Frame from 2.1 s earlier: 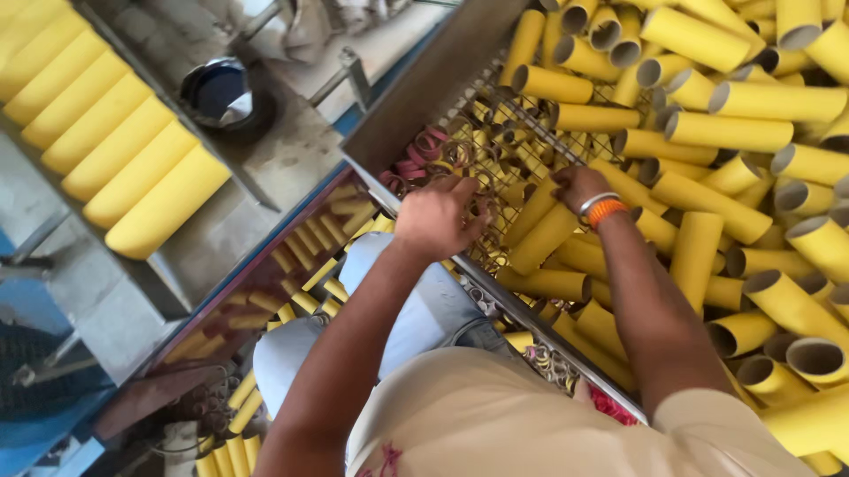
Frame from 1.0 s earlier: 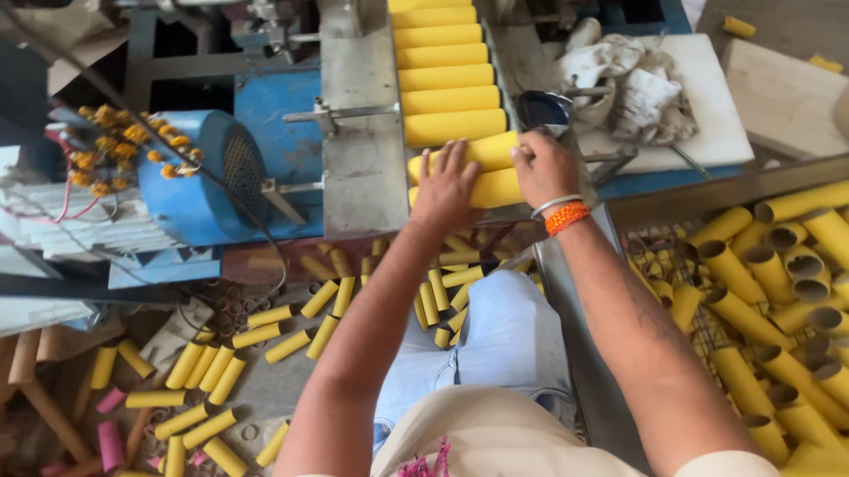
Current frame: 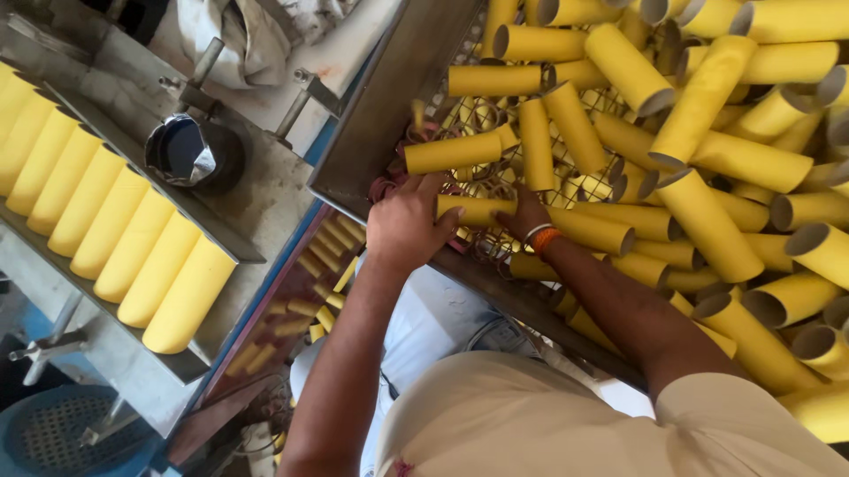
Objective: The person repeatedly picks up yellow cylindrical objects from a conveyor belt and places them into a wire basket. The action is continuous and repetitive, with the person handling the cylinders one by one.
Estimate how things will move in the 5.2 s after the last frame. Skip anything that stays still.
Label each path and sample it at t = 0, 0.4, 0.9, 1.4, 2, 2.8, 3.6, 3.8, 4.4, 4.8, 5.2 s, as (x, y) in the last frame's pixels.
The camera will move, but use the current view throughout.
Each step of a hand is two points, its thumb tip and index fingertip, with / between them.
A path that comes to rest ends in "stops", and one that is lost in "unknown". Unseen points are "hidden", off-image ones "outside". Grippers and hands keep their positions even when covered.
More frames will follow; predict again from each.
pair of yellow cardboard tubes: (467, 183) (449, 169) (325, 205) (161, 328) (170, 313) (90, 305) stops
pair of yellow cardboard tubes: hidden hidden hidden hidden hidden (516, 158) (530, 200) (519, 167) (233, 227) (164, 306) (158, 324)
left hand: (460, 214)/(442, 178) (446, 208)/(428, 187) (379, 278)/(305, 222) (237, 332)/(149, 329) (223, 324)/(161, 304) (418, 239)/(398, 196) (405, 224)/(386, 204) (402, 235)/(383, 202) (242, 370)/(173, 376) (210, 335)/(148, 321) (211, 350)/(142, 328)
right hand: (495, 213)/(515, 179) (480, 158)/(495, 129) (414, 131)/(413, 97) (195, 248)/(162, 221) (178, 238)/(162, 231) (511, 179)/(521, 141) (526, 173)/(513, 164) (533, 187)/(517, 178) (240, 182)/(222, 151) (153, 256)/(142, 245) (385, 148)/(388, 133)

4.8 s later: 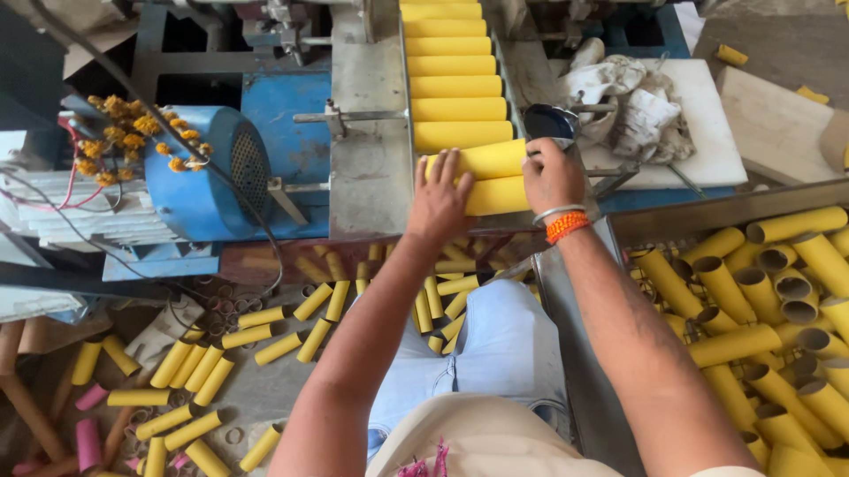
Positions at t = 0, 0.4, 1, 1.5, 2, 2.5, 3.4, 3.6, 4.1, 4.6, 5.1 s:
pair of yellow cardboard tubes: (478, 180) (468, 184) (464, 141) stops
pair of yellow cardboard tubes: hidden hidden (649, 362) (654, 330) (667, 301) (648, 207) (456, 176) (449, 159) stops
pair of yellow cardboard tubes: hidden hidden hidden hidden hidden hidden hidden hidden (725, 380) (727, 331) (676, 323)
left hand: (472, 222)/(470, 177) (460, 229)/(463, 176) (664, 332)/(665, 303) (663, 329)/(649, 305) (672, 324)/(663, 297) (583, 282)/(577, 245) (526, 236)/(525, 192) (638, 327)/(653, 284) (683, 355)/(684, 327) (695, 347)/(694, 329) (669, 343)/(671, 303)
right hand: (524, 158)/(529, 147) (675, 260)/(683, 256) (656, 358)/(669, 344) (694, 338)/(696, 322) (709, 308)/(726, 300) (723, 211)/(758, 188) (650, 320)/(655, 312) (596, 394)/(604, 386) (742, 368)/(798, 368) (685, 305)/(685, 296) (717, 321)/(716, 311)

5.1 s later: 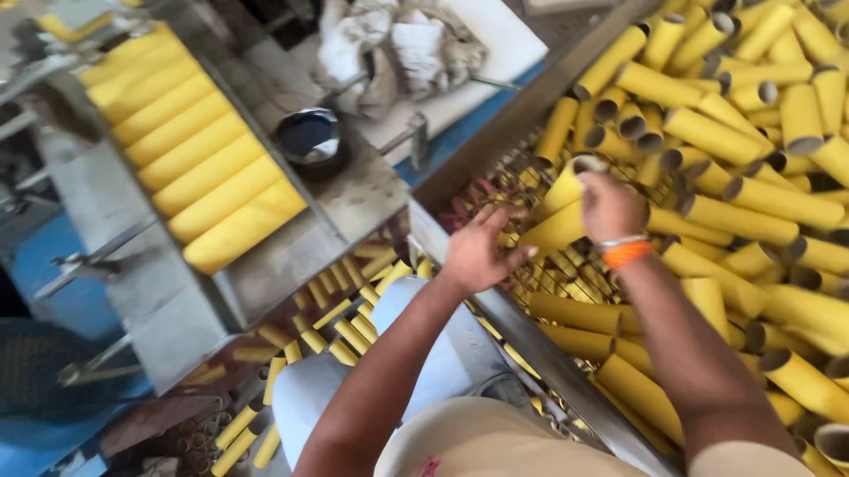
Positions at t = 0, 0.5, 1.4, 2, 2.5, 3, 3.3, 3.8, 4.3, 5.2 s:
pair of yellow cardboard tubes: (560, 212) (398, 175) (291, 229) (238, 182) stops
pair of yellow cardboard tubes: hidden hidden hidden (578, 183) (621, 171) (553, 193) (526, 216) (533, 284) (327, 211) (237, 193)
left hand: (532, 253)/(520, 213) (397, 255)/(344, 191) (301, 275)/(264, 232) (530, 253)/(516, 223) (532, 251)/(514, 231) (523, 244)/(502, 230) (522, 244)/(502, 230) (511, 266)/(509, 236) (356, 274)/(290, 212) (422, 266)/(400, 212)
right hand: (590, 190)/(586, 182) (437, 132)/(432, 111) (397, 168)/(395, 156) (559, 254)/(576, 227) (632, 199)/(638, 194) (552, 237)/(553, 236) (545, 232)/(543, 230) (572, 267)/(569, 257) (422, 139)/(413, 140) (613, 264)/(611, 252)

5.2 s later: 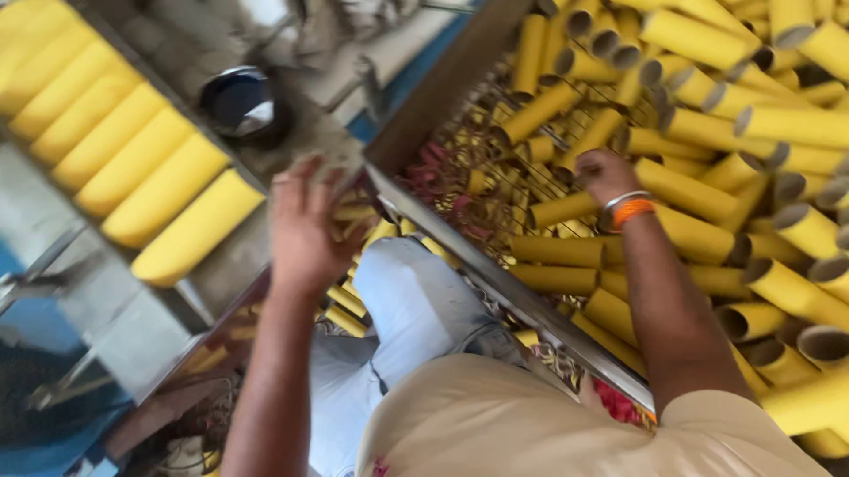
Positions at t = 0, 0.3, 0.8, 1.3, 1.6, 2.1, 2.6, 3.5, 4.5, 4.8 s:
pair of yellow cardboard tubes: hidden (581, 212) (572, 217) (559, 229) (453, 93) (239, 192) (193, 213) (139, 160) stops
left hand: (374, 219)/(335, 166) (491, 203)/(481, 176) (490, 199)/(472, 183) (471, 213)/(461, 178) (356, 223)/(311, 176) (250, 238)/(194, 204) (337, 216)/(296, 168) (492, 212)/(475, 187) (289, 214)/(221, 169) (265, 222)/(219, 180)
right hand: (581, 173)/(577, 161) (532, 229)/(531, 221) (526, 238)/(505, 231) (542, 214)/(525, 213) (523, 35)/(499, 35) (254, 136)/(232, 131) (547, 164)/(546, 151) (545, 274)/(538, 271) (250, 168)/(240, 167) (372, 149)/(362, 136)

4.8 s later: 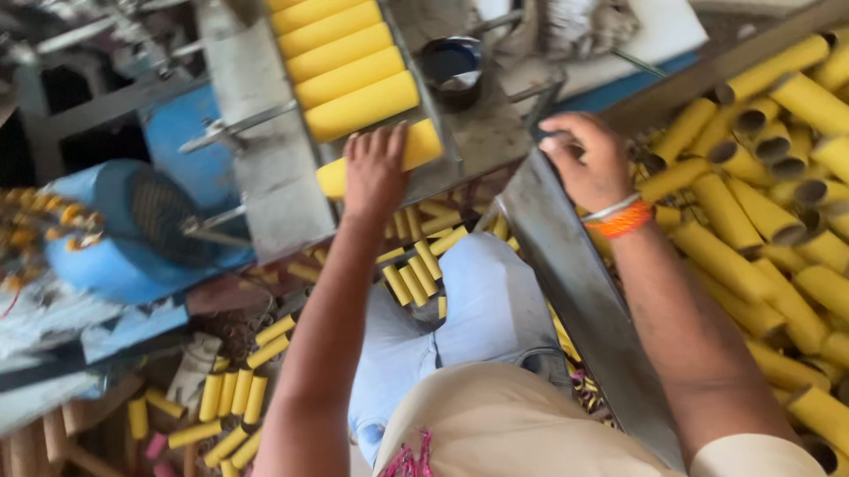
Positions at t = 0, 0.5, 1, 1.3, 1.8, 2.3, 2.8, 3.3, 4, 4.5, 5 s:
yellow cardboard tube: (379, 159) (344, 95) stops
pair of yellow cardboard tubes: hidden (605, 234) (628, 253) (635, 239) (560, 102) (359, 139) (335, 105) stops
pair of yellow cardboard tubes: hidden hidden hidden hidden hidden hidden hidden (734, 232) (700, 221) (717, 160) (360, 155)
left hand: (409, 171)/(400, 119) (556, 209)/(578, 190) (623, 245)/(625, 229) (616, 248)/(620, 226) (532, 213)/(521, 139) (375, 181)/(347, 135) (531, 206)/(537, 164) (612, 237)/(591, 213) (619, 232)/(604, 210) (607, 239)/(585, 164) (385, 194)/(360, 140)
right hand: (550, 146)/(549, 131) (600, 246)/(627, 235) (644, 273)/(681, 266) (667, 260)/(690, 250) (651, 85)/(680, 41) (419, 105)/(421, 92) (621, 280)/(627, 272) (627, 213)/(661, 193) (712, 251)/(712, 250) (799, 190)/(789, 182) (407, 127)/(395, 117)

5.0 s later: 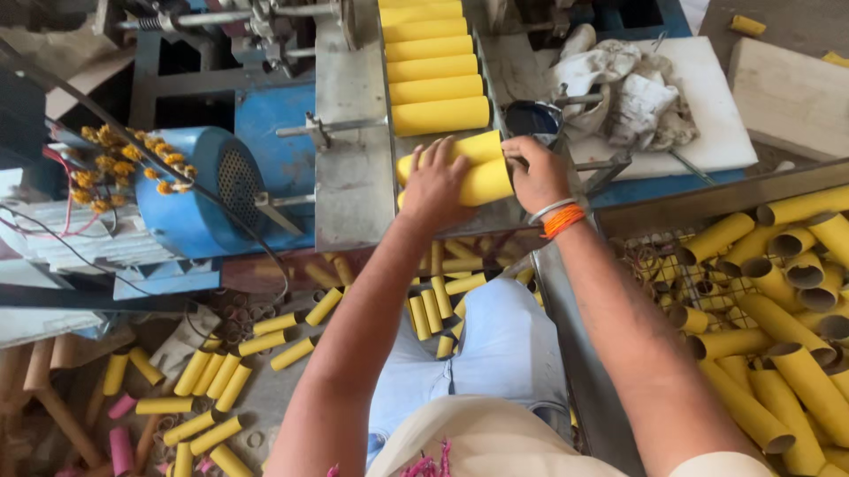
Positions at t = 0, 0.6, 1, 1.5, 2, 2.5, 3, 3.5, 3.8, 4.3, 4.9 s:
pair of yellow cardboard tubes: (458, 172) (453, 162) (452, 108) stops
pair of yellow cardboard tubes: hidden hidden (669, 346) (680, 303) (676, 378) (627, 193) (459, 177) (451, 171) (442, 136) stops
pair of long yellow cardboard tubes: hidden hidden hidden hidden hidden hidden hidden hidden hidden (654, 457) (638, 194)
left hand: (472, 212)/(467, 159) (533, 229)/(549, 194) (670, 335)/(674, 321) (660, 328)/(653, 316) (664, 327)/(660, 312) (611, 274)/(612, 187) (440, 218)/(438, 170) (479, 223)/(493, 181) (658, 361)/(670, 325) (655, 349)/(650, 327) (594, 274)/(569, 192)
right hand: (513, 160)/(508, 148) (707, 348)/(711, 343) (639, 400)/(671, 365) (635, 336)/(653, 298) (681, 298)/(690, 297) (711, 192)/(711, 178) (533, 163)/(551, 150) (710, 366)/(717, 364) (629, 371)/(636, 351) (596, 391)/(596, 391) (719, 191)/(739, 168)

